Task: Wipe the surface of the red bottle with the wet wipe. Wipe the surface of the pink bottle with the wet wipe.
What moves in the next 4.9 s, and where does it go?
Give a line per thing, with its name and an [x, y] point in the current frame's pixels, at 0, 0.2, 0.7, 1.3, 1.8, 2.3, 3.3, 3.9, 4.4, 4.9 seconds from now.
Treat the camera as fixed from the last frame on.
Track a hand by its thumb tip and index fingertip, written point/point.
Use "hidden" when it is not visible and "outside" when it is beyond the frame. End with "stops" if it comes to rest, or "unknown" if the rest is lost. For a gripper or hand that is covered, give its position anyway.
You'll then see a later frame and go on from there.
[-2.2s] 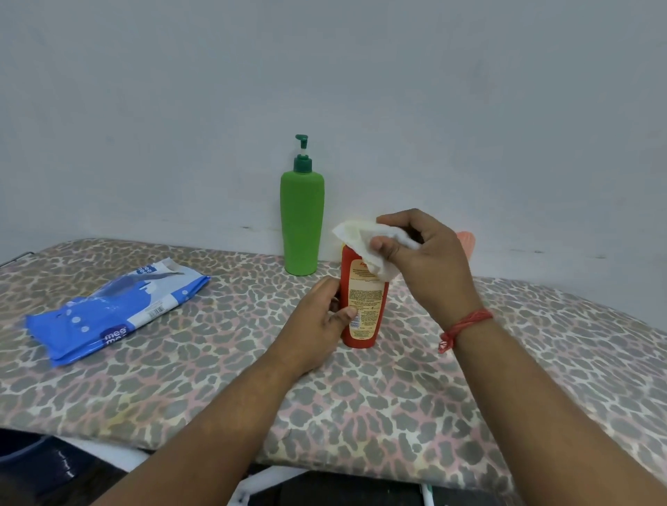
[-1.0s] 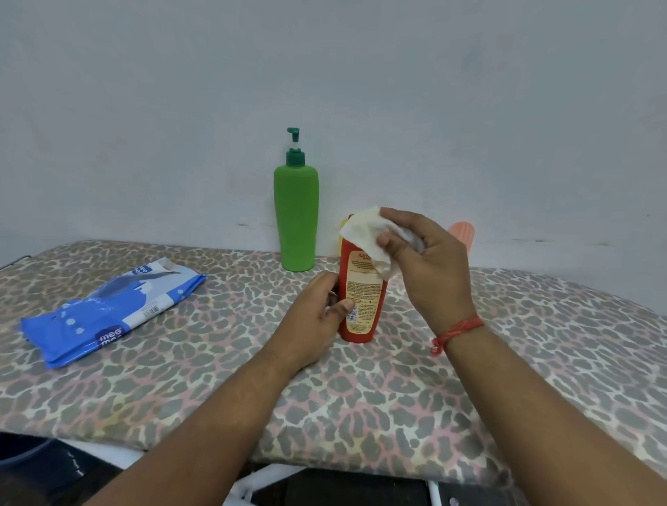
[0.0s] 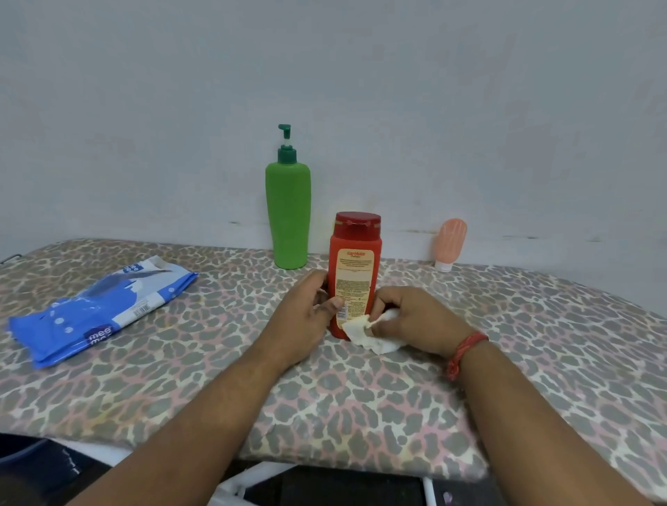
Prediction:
red bottle: [354, 276] [357, 272] [415, 230] [403, 224] stops
pink bottle: [449, 244] [449, 244] [449, 244] [449, 244] [449, 244] [449, 244] [442, 260] [350, 291] stops
white wet wipe: [368, 332] [408, 276] [462, 267] [458, 268] [455, 266] [458, 267] [480, 269] [375, 277] [353, 275] [351, 271]
left hand: [339, 295]/[345, 274] [342, 291]/[349, 269] [404, 244]/[405, 232] [393, 238]/[394, 228] [391, 238]/[387, 230] [395, 254]/[376, 248] [450, 283]/[439, 272] [356, 316]/[350, 293] [358, 317]/[350, 306] [357, 314]/[349, 306]
right hand: [369, 330]/[373, 325] [411, 264]/[415, 267] [473, 262]/[479, 264] [465, 263]/[470, 265] [462, 263]/[468, 264] [465, 263]/[471, 265] [494, 263]/[501, 266] [382, 272]/[380, 264] [370, 269]/[369, 265] [368, 272]/[364, 268]

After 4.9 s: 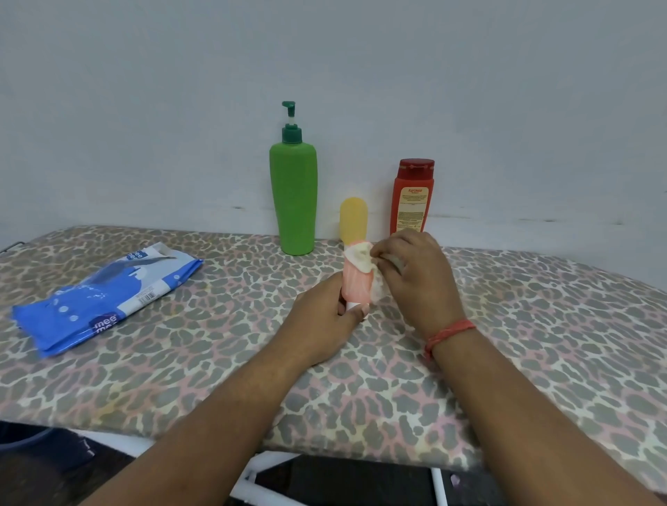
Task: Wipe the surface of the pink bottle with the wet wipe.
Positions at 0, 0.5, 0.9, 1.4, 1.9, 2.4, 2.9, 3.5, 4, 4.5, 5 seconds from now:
pink bottle: [357, 282] [356, 281] [361, 265] [354, 273] [362, 284] [372, 286] [374, 293] [377, 291] [383, 292] [372, 295] [374, 283]
white wet wipe: [362, 257] [348, 259] [350, 275] [362, 287] [361, 249] [369, 249] [369, 261] [370, 259] [377, 263] [358, 273] [385, 256]
left hand: [368, 302]/[360, 293] [365, 300]/[360, 294] [367, 302]/[354, 298] [364, 300]/[353, 281] [371, 306]/[363, 284] [372, 307]/[366, 286] [375, 305]/[357, 298] [374, 310]/[356, 302] [377, 310]/[358, 301] [374, 307]/[353, 301] [373, 305]/[350, 303]
right hand: [379, 257]/[375, 254] [374, 282]/[359, 269] [367, 290]/[360, 284] [371, 295]/[370, 292] [375, 268]/[365, 259] [383, 263]/[374, 256] [383, 274]/[374, 268] [389, 263]/[379, 257] [398, 267]/[386, 258] [378, 285]/[365, 279] [395, 272]/[391, 268]

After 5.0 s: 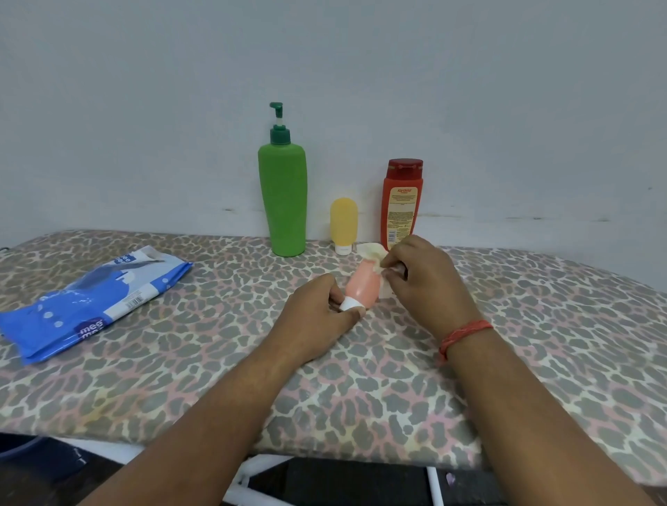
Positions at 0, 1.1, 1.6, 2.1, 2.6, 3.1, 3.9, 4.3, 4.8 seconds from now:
pink bottle: [363, 284] [358, 271] [355, 276] [353, 273] [363, 279] [365, 279] [346, 265] [341, 256] [335, 251]
white wet wipe: [375, 257] [345, 275] [376, 246] [371, 280] [376, 236] [384, 246] [364, 291] [359, 304] [348, 272]
left hand: [363, 306]/[341, 303] [363, 307]/[339, 305] [359, 309]/[334, 307] [358, 304]/[334, 305] [360, 312]/[339, 306] [360, 310]/[344, 305] [352, 294]/[333, 297] [342, 282]/[330, 289] [330, 267]/[331, 277]
right hand: [385, 272]/[381, 268] [363, 286]/[356, 283] [379, 265]/[381, 262] [372, 278]/[377, 275] [379, 245]/[376, 237] [389, 249]/[388, 249] [366, 275]/[363, 278] [357, 285]/[360, 282] [351, 268]/[345, 262]

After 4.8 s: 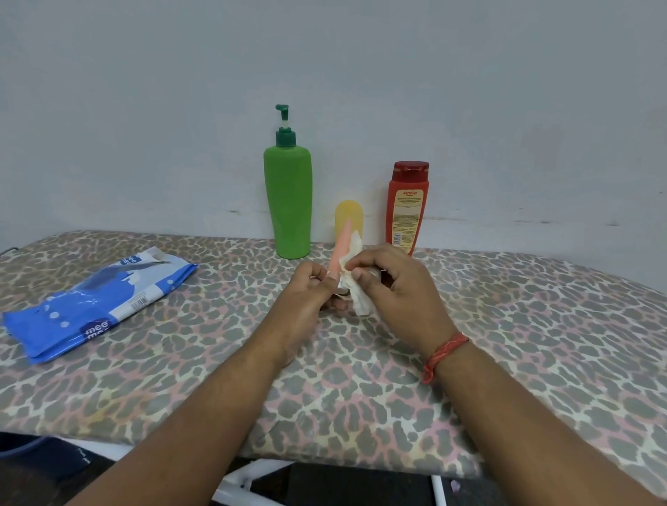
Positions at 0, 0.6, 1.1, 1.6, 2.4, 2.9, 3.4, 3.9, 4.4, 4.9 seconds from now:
pink bottle: [340, 254] [365, 273] [352, 264] [352, 248] [353, 259] [346, 254] [356, 242] [353, 262] [355, 268] [350, 253]
white wet wipe: [353, 274] [387, 256] [374, 238] [332, 268] [381, 237] [353, 305] [340, 260] [354, 247] [352, 245] [372, 266]
left hand: [335, 270]/[336, 279] [352, 288]/[348, 296] [332, 272]/[351, 273] [323, 268]/[350, 271] [337, 274]/[358, 283] [329, 272]/[354, 280] [339, 273]/[356, 280] [343, 277]/[357, 286] [345, 279]/[357, 290] [337, 278]/[362, 281]
right hand: [356, 270]/[350, 265] [386, 246]/[385, 241] [382, 253]/[378, 241] [346, 281]/[342, 275] [382, 244]/[383, 241] [348, 290]/[349, 287] [352, 270]/[350, 267] [365, 259]/[363, 258] [367, 256]/[362, 248] [373, 250]/[375, 247]

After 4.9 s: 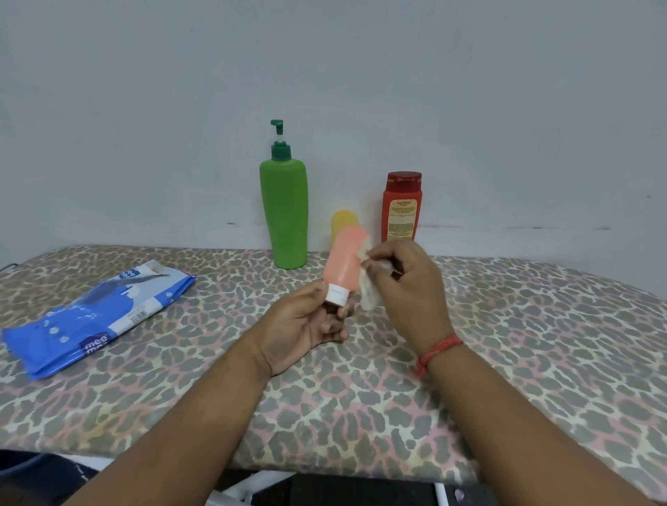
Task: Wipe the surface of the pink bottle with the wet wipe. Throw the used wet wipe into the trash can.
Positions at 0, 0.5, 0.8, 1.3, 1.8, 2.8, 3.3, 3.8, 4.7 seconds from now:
pink bottle: [345, 263] [345, 264] [347, 265] [342, 269] [344, 261] [329, 248] [319, 251] [418, 251] [452, 232]
white wet wipe: [367, 275] [368, 283] [391, 265] [355, 263] [326, 284] [347, 302] [391, 268] [554, 276] [598, 289]
left hand: [333, 288]/[358, 290] [334, 287]/[355, 290] [331, 289]/[321, 278] [335, 292]/[320, 277] [329, 288]/[316, 277] [320, 279]/[339, 284] [326, 277]/[324, 281] [421, 278]/[400, 269] [459, 257]/[431, 249]
right hand: [368, 259]/[370, 256] [364, 270]/[369, 267] [400, 249]/[396, 245] [366, 272]/[362, 269] [340, 291]/[337, 290] [341, 291]/[343, 287] [395, 253]/[395, 255] [567, 257]/[570, 259] [610, 276]/[617, 273]

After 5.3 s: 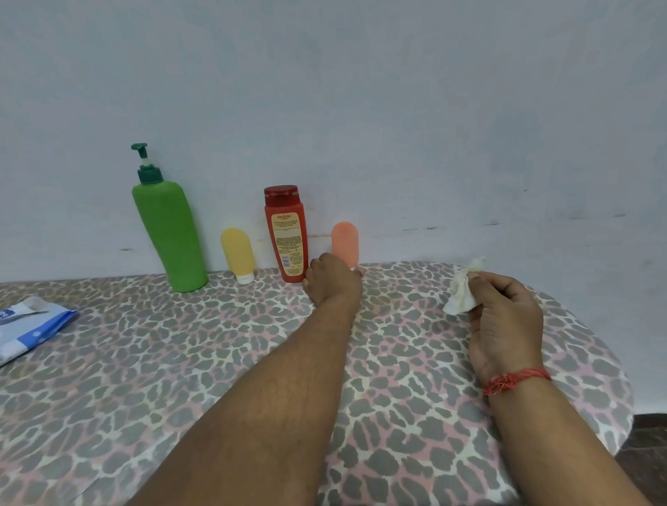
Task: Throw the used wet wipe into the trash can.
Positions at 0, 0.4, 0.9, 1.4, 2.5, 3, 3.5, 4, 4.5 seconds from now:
white wet wipe: [462, 290] [459, 289] [323, 352] [263, 304] [176, 255] outside outside outside outside
left hand: [360, 269]/[329, 264] [359, 272]/[332, 267] [256, 378]/[241, 321] [202, 335]/[188, 287] [80, 274]/[87, 231] outside outside outside outside
right hand: [469, 278]/[476, 272] [465, 277]/[472, 274] [327, 340]/[324, 341] [279, 318]/[274, 320] [204, 277]/[190, 263] [26, 239]/[12, 235] outside outside outside

